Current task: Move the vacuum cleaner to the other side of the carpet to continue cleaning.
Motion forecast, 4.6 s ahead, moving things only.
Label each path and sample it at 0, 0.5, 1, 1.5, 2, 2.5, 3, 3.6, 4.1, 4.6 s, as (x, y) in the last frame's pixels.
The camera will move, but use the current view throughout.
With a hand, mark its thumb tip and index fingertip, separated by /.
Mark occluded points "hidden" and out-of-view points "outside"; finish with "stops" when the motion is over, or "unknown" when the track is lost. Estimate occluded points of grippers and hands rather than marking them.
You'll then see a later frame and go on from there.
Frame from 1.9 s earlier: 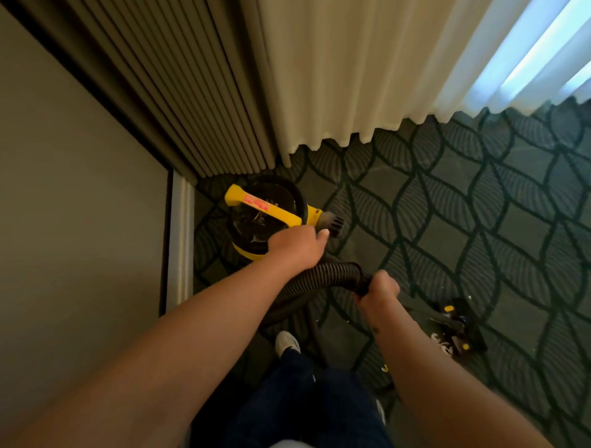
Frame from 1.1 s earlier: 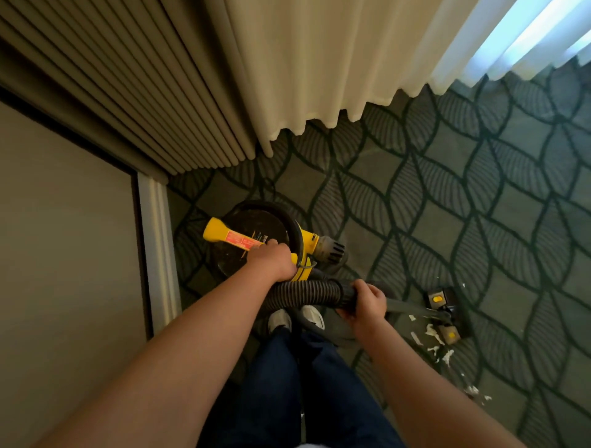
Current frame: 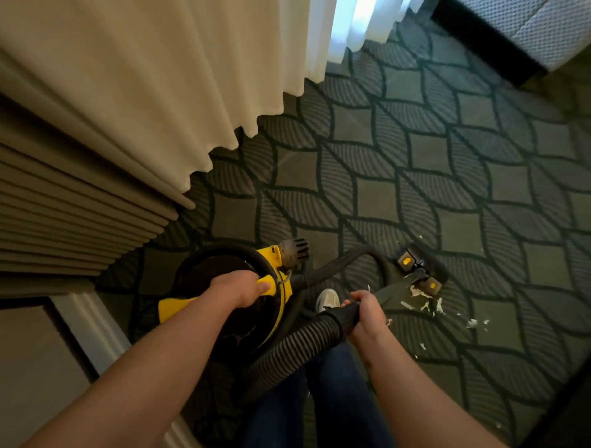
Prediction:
yellow and black vacuum canister: (231, 297) (286, 187) (347, 115) (377, 61) (428, 40) (431, 45) (425, 47) (416, 45) (412, 61) (412, 57)
metal vacuum wand with floor nozzle and hose: (379, 297) (424, 221) (424, 181) (487, 103) (523, 68) (516, 68) (511, 69) (519, 62) (527, 78) (547, 81)
left hand: (268, 280)/(254, 283) (335, 177)/(316, 184) (402, 94)/(379, 99) (441, 25)/(420, 32) (496, 6)/(475, 12) (498, 7)/(476, 12) (494, 3)/(477, 7) outside/(470, 3) (484, 20)/(475, 23) (537, 39)/(509, 54)
right hand: (346, 298)/(347, 301) (386, 208)/(384, 208) (390, 169)/(396, 167) (461, 92)/(457, 93) (490, 57)/(494, 54) (493, 54)/(492, 56) (488, 53)/(485, 58) (496, 48)/(493, 51) (502, 64)/(499, 67) (520, 69)/(522, 68)

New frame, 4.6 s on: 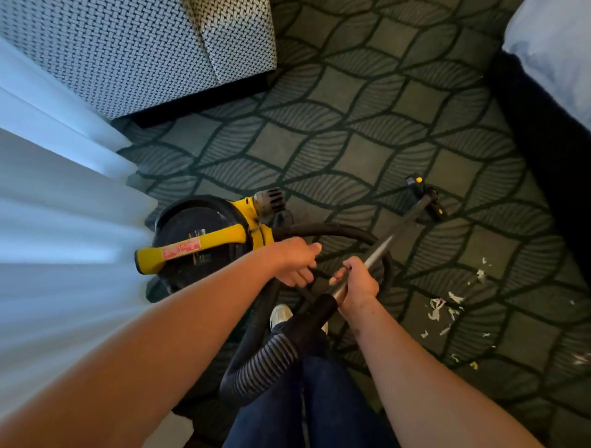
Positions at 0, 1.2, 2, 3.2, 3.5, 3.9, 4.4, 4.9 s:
metal vacuum wand with floor nozzle and hose: (374, 257) (489, 144) (459, 211) (469, 349) (425, 335) (411, 324) (400, 280) (381, 268)
left hand: (319, 242)/(314, 265) (465, 158)/(457, 181) (456, 232)/(448, 235) (467, 376)/(448, 370) (426, 356)/(406, 349) (399, 353)/(392, 361) (381, 293)/(378, 292) (315, 249)/(307, 237)
right hand: (340, 266)/(342, 267) (468, 167)/(467, 168) (451, 240)/(440, 243) (461, 401)/(447, 401) (438, 383)/(416, 382) (396, 333)/(386, 341) (376, 272)/(363, 277) (358, 270)/(351, 277)

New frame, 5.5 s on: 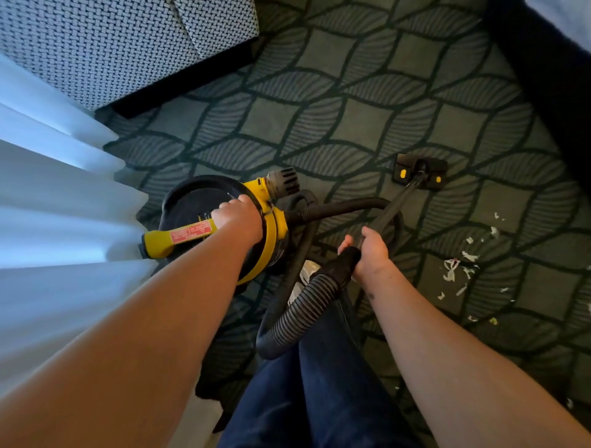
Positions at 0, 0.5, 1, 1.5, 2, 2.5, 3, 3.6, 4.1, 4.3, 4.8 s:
yellow and black vacuum canister: (222, 229) (216, 240) (214, 244) (208, 255) (204, 266) (207, 252) (210, 261) (205, 238) stops
metal vacuum wand with floor nozzle and hose: (383, 220) (379, 215) (377, 214) (377, 213) (377, 211) (382, 207) (377, 206) (388, 216) (453, 233) (520, 239) (565, 262)
left hand: (251, 226)/(238, 201) (237, 234)/(229, 211) (230, 238)/(223, 215) (223, 242)/(214, 222) (228, 252)/(207, 230) (226, 230)/(200, 213) (237, 238)/(214, 224) (342, 212)/(327, 246) (420, 246)/(398, 291) (489, 252)/(461, 295) (550, 273)/(512, 297)
right hand: (355, 227)/(351, 238) (353, 215)/(345, 227) (353, 216)/(347, 227) unknown

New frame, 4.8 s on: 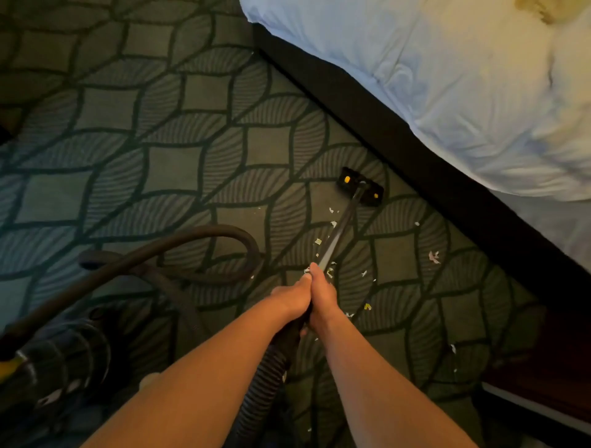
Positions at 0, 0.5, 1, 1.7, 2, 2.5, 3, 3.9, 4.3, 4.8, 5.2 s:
metal vacuum wand with floor nozzle and hose: (328, 251) (318, 279) (311, 301) (258, 397) (247, 445) outside outside outside outside outside outside
left hand: (309, 272)/(301, 308) (300, 317)/(299, 348) (288, 353)/(285, 393) outside outside outside outside outside outside outside outside
right hand: (307, 266)/(299, 279) (300, 291)/(298, 298) (295, 314)/(294, 317) (249, 398)/(250, 395) (230, 447)/(230, 445) outside outside outside outside outside outside

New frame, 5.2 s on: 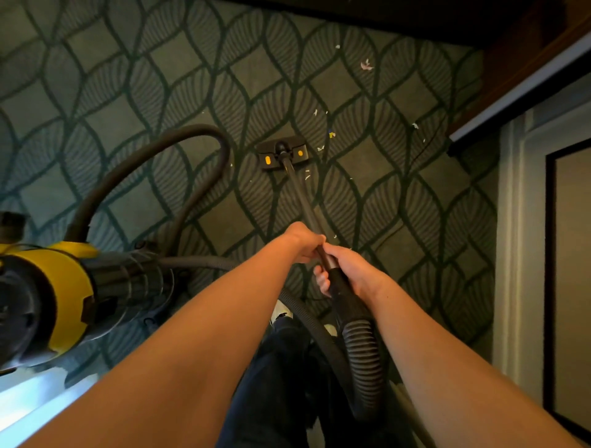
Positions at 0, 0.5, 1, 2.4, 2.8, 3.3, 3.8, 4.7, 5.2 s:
metal vacuum wand with floor nozzle and hose: (309, 217) (345, 229) (376, 270) (338, 234) (276, 193) (258, 202) (291, 242) (347, 211) (368, 121)
left hand: (321, 237)/(319, 243) (362, 252)/(358, 259) (394, 292)/(391, 301) (368, 263)/(365, 266) (298, 214)/(292, 215) (283, 217)/(281, 222) (320, 255)/(320, 265) (370, 235)/(364, 238) (382, 150)/(374, 148)
right hand: (319, 244)/(310, 265) (363, 269)/(356, 284) (397, 313)/(392, 330) (369, 308)/(372, 307) (294, 243)/(297, 242) (280, 250)/(283, 254) (320, 296)/(324, 305) (368, 271)/(371, 274) (368, 178)/(369, 184)

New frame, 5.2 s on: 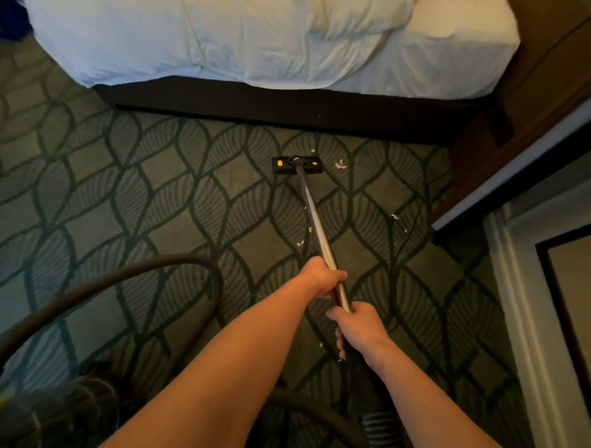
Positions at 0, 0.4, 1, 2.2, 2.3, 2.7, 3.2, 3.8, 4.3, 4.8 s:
metal vacuum wand with floor nozzle and hose: (323, 245) (315, 176) (306, 173) (319, 287) (319, 295) (325, 331) (340, 363) (360, 308) (374, 182) (362, 171)
left hand: (344, 272)/(334, 273) (326, 197)/(318, 198) (315, 188)/(310, 192) (339, 311)/(329, 322) (341, 320)/(331, 333) (352, 354)/(340, 367) (368, 391)/(364, 414) (387, 341)/(376, 350) (385, 205)/(373, 203) (369, 193)/(360, 191)
right hand: (328, 312)/(330, 320) (305, 217)/(304, 223) (296, 201)/(295, 208) (313, 352)/(312, 359) (314, 362)/(314, 370) (325, 407)/(324, 414) outside (361, 402)/(363, 418) (364, 231)/(362, 242) (354, 207)/(353, 213)

